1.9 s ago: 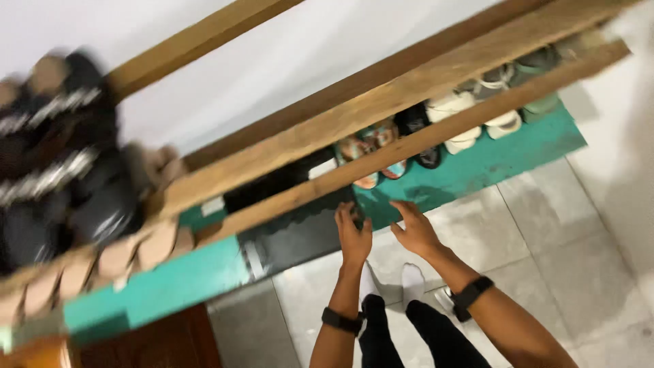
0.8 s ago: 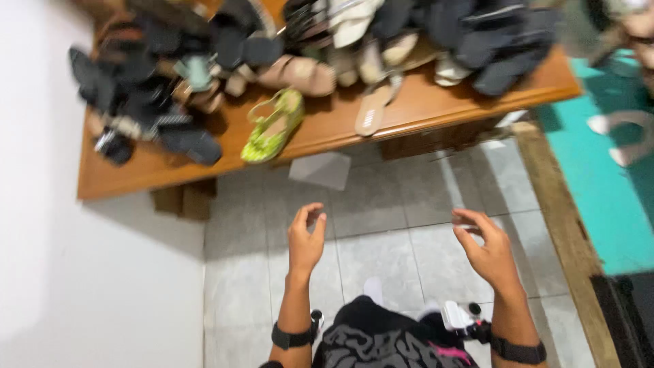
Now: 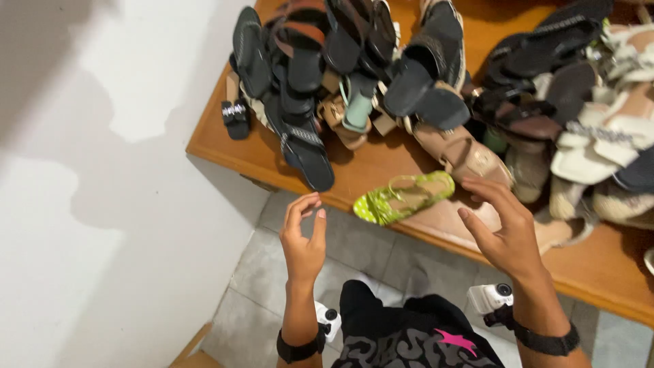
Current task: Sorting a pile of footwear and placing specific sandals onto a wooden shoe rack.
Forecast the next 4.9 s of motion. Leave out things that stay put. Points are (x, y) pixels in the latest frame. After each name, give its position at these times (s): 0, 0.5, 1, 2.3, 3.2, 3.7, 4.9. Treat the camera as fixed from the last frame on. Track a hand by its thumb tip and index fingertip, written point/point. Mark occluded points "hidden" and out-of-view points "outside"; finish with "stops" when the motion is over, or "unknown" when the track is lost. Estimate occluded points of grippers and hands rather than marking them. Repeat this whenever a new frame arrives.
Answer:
pair of tan sandals with gold buckles: (341, 121) (341, 121) (341, 121) (357, 125) (391, 174) (384, 164) outside
left hand: (320, 210)/(316, 197) (266, 103)/(265, 94) (258, 71)/(259, 62) (309, 107)/(312, 94) (305, 111)/(310, 104) (307, 128)/(329, 109) outside
right hand: (462, 210)/(466, 183) (406, 122)/(410, 100) (357, 92)/(361, 69) (370, 124)/(367, 128) (438, 187)/(432, 194) (417, 200)/(419, 188) outside

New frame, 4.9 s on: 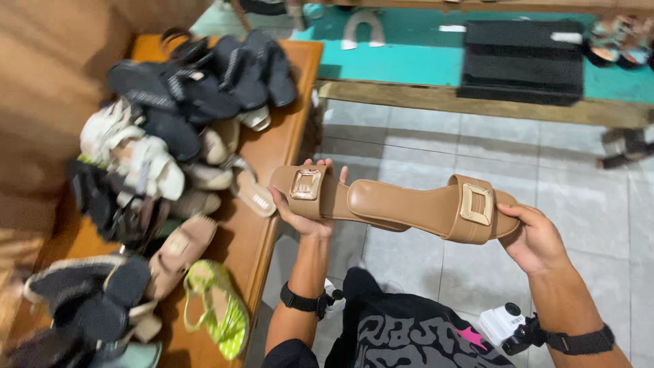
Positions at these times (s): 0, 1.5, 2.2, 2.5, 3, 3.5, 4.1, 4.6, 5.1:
pair of tan sandals with gold buckles: (393, 202) (625, 42) outside outside (634, 76) (590, 33) (583, 32) (577, 32) (589, 36)
left hand: (268, 189)/(307, 163) outside outside outside outside (638, 9)/(613, 4) outside outside (601, 25)/(590, 17)
right hand: (505, 206)/(487, 196) outside outside outside outside (637, 10)/(641, 2) outside (626, 4)/outside (652, 27)/(646, 24)

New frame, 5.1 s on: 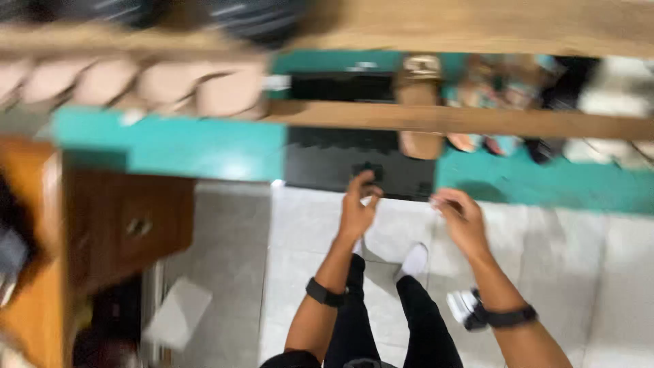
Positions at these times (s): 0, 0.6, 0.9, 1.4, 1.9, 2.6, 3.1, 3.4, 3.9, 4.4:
left hand: (377, 192)/(368, 173) outside outside outside outside outside outside outside outside outside
right hand: (444, 202)/(441, 192) (299, 311)/(295, 304) (129, 350)/(126, 346) outside outside outside outside outside outside outside

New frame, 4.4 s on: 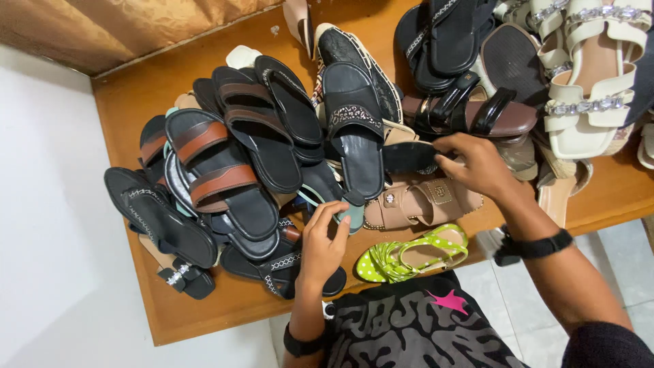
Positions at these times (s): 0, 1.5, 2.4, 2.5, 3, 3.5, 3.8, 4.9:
black slide with glittery strap: (355, 128) (399, 130) (401, 188) stops
black slide with dark brown straps: (255, 128) (253, 120) (307, 127) (307, 128) (302, 132) (297, 141) stops
brown sandals with glossy black straps: (468, 112) (468, 112) (464, 110) (464, 109) (456, 111) (463, 83) (367, 114) (310, 175)
left hand: (346, 218)/(344, 207) (264, 173)/(235, 161) (317, 194)/(284, 170) (320, 201)/(286, 176) (319, 208)/(294, 185) (325, 207)/(305, 186) (328, 206)/(304, 186) (292, 298)/(281, 288)
right hand: (437, 160)/(436, 145) (404, 112)/(394, 78) (485, 136)/(489, 101) (492, 147)/(495, 98) (476, 148)/(476, 98) (493, 142)/(517, 74) (400, 158)/(405, 102) (382, 153)/(372, 104)

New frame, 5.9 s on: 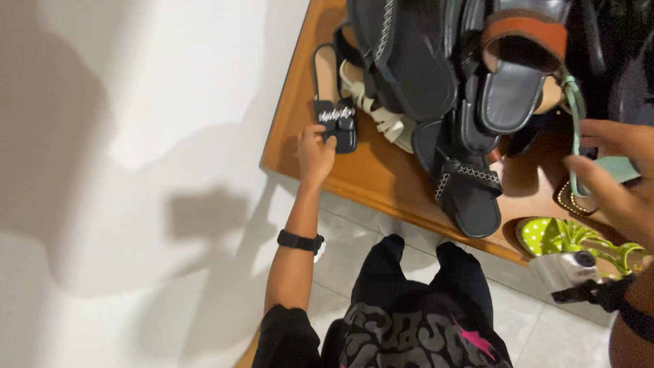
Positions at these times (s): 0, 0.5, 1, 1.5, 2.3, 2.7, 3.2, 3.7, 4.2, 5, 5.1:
black rhinestone slide with tan insole: (332, 102) (333, 119) (326, 133) (347, 158) (575, 264) (640, 290) outside outside outside outside outside
left hand: (334, 141)/(325, 131) (349, 129)/(321, 129) (330, 146)/(320, 141) (349, 177)/(339, 160) (542, 287)/(548, 250) outside outside outside outside outside outside
right hand: (562, 157)/(582, 122) (514, 153)/(522, 122) (494, 158)/(501, 132) (476, 198)/(485, 163) outside outside outside outside outside outside outside

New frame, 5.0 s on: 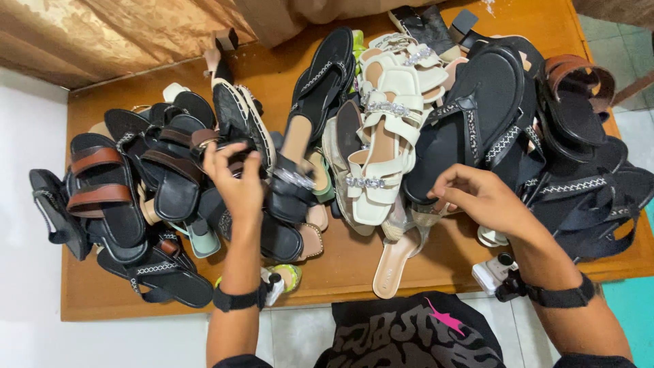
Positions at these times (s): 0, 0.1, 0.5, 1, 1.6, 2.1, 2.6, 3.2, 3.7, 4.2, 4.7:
cream rhinestone sandal: (394, 107) (394, 107) (390, 103) (380, 115) (297, 187) (280, 194) (269, 197) (287, 206) (306, 256) (326, 255) (472, 330)
cream rhinestone sandal: (380, 176) (380, 176) (379, 169) (395, 189) (366, 214) (416, 190) (430, 189) (365, 224) (375, 259) (491, 295) outside
left hand: (254, 155)/(241, 149) (280, 160)/(270, 151) (371, 179)/(349, 157) (367, 180)/(359, 162) (259, 185)/(283, 148) (209, 196)/(250, 158) (192, 204)/(232, 161) (234, 231)/(262, 203) (243, 258)/(258, 232) (236, 261)/(270, 234) (434, 329)/(488, 327)
right hand: (441, 189)/(436, 189) (428, 185)/(428, 177) (395, 174)/(410, 151) (397, 189)/(402, 167) (392, 227)/(379, 202) (467, 184)/(452, 173) (497, 185)/(480, 171) (403, 232)/(391, 215) (427, 267)/(406, 255) (576, 364)/(554, 342) outside

